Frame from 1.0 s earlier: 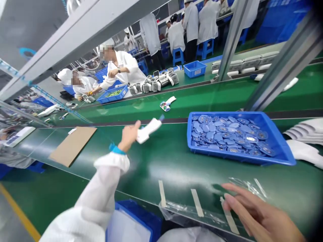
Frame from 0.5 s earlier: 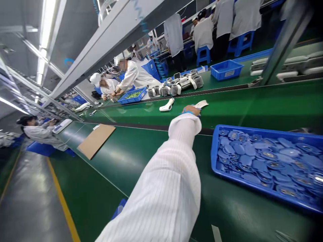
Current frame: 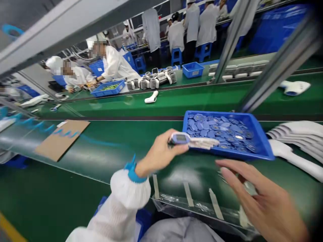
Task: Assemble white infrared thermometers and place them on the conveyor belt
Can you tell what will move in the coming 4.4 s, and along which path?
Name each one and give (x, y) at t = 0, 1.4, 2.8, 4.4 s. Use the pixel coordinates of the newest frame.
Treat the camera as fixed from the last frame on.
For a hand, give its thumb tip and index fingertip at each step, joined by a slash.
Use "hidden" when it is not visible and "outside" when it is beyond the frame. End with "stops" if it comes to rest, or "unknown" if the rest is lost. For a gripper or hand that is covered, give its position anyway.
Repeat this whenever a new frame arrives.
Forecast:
white infrared thermometer: (191, 141) (203, 173) (183, 160) (171, 170)
white thermometer half shell: (294, 159) (252, 184) (197, 177) (203, 173)
left hand: (189, 143)/(186, 138) (194, 164)/(201, 169) (170, 153)/(176, 158) (164, 160)/(171, 164)
right hand: (223, 174)/(216, 164) (261, 203)/(272, 190) (204, 170)/(206, 161) (201, 185)/(205, 171)

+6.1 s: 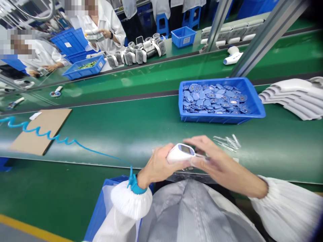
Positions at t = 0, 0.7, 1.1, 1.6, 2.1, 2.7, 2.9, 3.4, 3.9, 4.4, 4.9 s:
white infrared thermometer: (185, 153) (188, 140) (188, 162) (188, 171) (187, 150) (188, 142) (193, 139) (175, 136) (158, 142) (178, 130) (190, 134)
blue battery cover: hidden hidden hidden hidden hidden hidden hidden hidden hidden (188, 123) (203, 132)
left hand: (191, 164)/(179, 156) (188, 145)/(181, 137) (173, 162)/(172, 147) (170, 161)/(174, 150) (194, 159)/(188, 151) (191, 147)/(189, 141) (200, 148)/(192, 140) (168, 144)/(169, 133) (157, 125)/(161, 132) (186, 133)/(184, 124) (193, 137)/(191, 134)
right hand: (188, 157)/(180, 148) (191, 125)/(180, 136) (184, 165)/(180, 147) (183, 176)/(175, 146) (185, 131)/(191, 147) (184, 116)/(191, 138) (195, 113)/(192, 133) (194, 101)/(191, 97) (193, 98)/(194, 96) (189, 122)/(184, 122) (195, 132)/(189, 128)

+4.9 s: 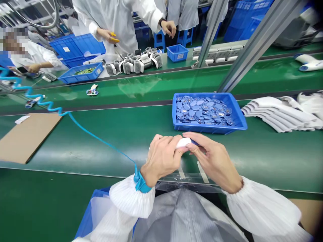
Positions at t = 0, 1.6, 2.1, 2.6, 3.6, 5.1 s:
white infrared thermometer: (183, 143) (152, 150) (196, 80) stops
white infrared thermometer: (92, 90) (92, 90) (111, 79) (124, 73) (247, 160) (216, 144)
blue battery cover: (194, 143) (176, 160) hidden hidden hidden hidden
left hand: (185, 146)/(184, 143) (153, 142)/(148, 140) (123, 82)/(119, 83) (124, 77)/(123, 79) (207, 158)/(205, 158) (184, 139)/(191, 145)
right hand: (187, 142)/(181, 138) (186, 161)/(184, 152) unknown

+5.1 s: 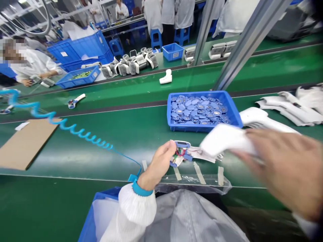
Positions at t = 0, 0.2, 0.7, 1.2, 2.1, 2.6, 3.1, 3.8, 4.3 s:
white infrared thermometer: (191, 153) (184, 149) (192, 160) (190, 171) (154, 178) (160, 168) (157, 145) (156, 136) (155, 139)
white thermometer half shell: (228, 140) (189, 156) (191, 163) hidden hidden hidden hidden hidden hidden
left hand: (177, 141)/(185, 147) (185, 149)/(186, 147) (186, 166)/(184, 147) (178, 170)/(175, 151) (178, 170)/(178, 163) (182, 164)/(176, 156) (161, 156)/(159, 146) (169, 140)/(168, 132) (168, 142)/(168, 133)
right hand: (222, 155)/(229, 140) (194, 160)/(196, 148) (188, 171)/(186, 165) (186, 180)/(187, 178) (161, 143)/(171, 160) (168, 138)/(172, 154) (179, 113)/(177, 111) (175, 125)/(175, 122) (174, 133)/(172, 129)

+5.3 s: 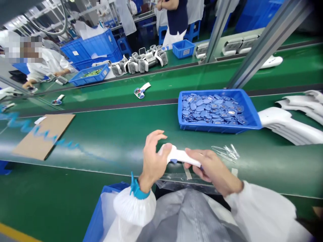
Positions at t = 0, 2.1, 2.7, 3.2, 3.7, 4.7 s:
white infrared thermometer: (179, 156) (151, 78) stops
white infrared thermometer: (142, 90) (169, 72) (197, 141) (197, 148) (190, 144) (194, 147)
white thermometer half shell: (282, 119) (282, 119) (282, 119) (282, 119) (282, 119) (222, 149)
left hand: (168, 138)/(168, 148) (172, 77)/(171, 79) (190, 146)/(191, 142) (195, 146)/(190, 146) (198, 152)/(196, 151) (193, 141)/(196, 144)
right hand: (183, 150)/(185, 165) (226, 146)/(220, 141) (215, 144)/(212, 147) (232, 149)/(230, 145) (203, 150)/(190, 142) (228, 155)/(225, 146)

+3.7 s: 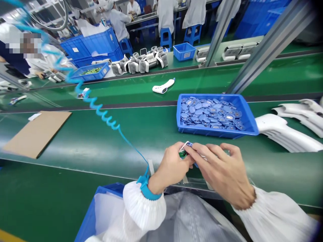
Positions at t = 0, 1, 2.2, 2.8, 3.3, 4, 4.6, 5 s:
white infrared thermometer: (188, 149) (192, 152) (180, 158) (176, 145) (178, 139) (183, 143) (190, 157) (186, 160)
white thermometer half shell: (283, 128) (219, 155) hidden hidden hidden hidden hidden hidden
blue battery cover: hidden hidden hidden hidden (192, 132) (196, 140) (210, 160) hidden
left hand: (196, 157)/(194, 156) (191, 146)/(194, 148) (190, 166)/(184, 160) (171, 151)/(169, 146) (185, 145)/(183, 137) (188, 147)/(189, 141) (174, 140)/(172, 157) (167, 147)/(169, 145)
right hand: (201, 155)/(188, 146) (225, 162)/(223, 152) (182, 135)/(183, 151) (183, 120)/(182, 116) (191, 130)/(185, 125) (191, 144)/(186, 136) (204, 161)/(199, 152) (203, 158)/(201, 168)

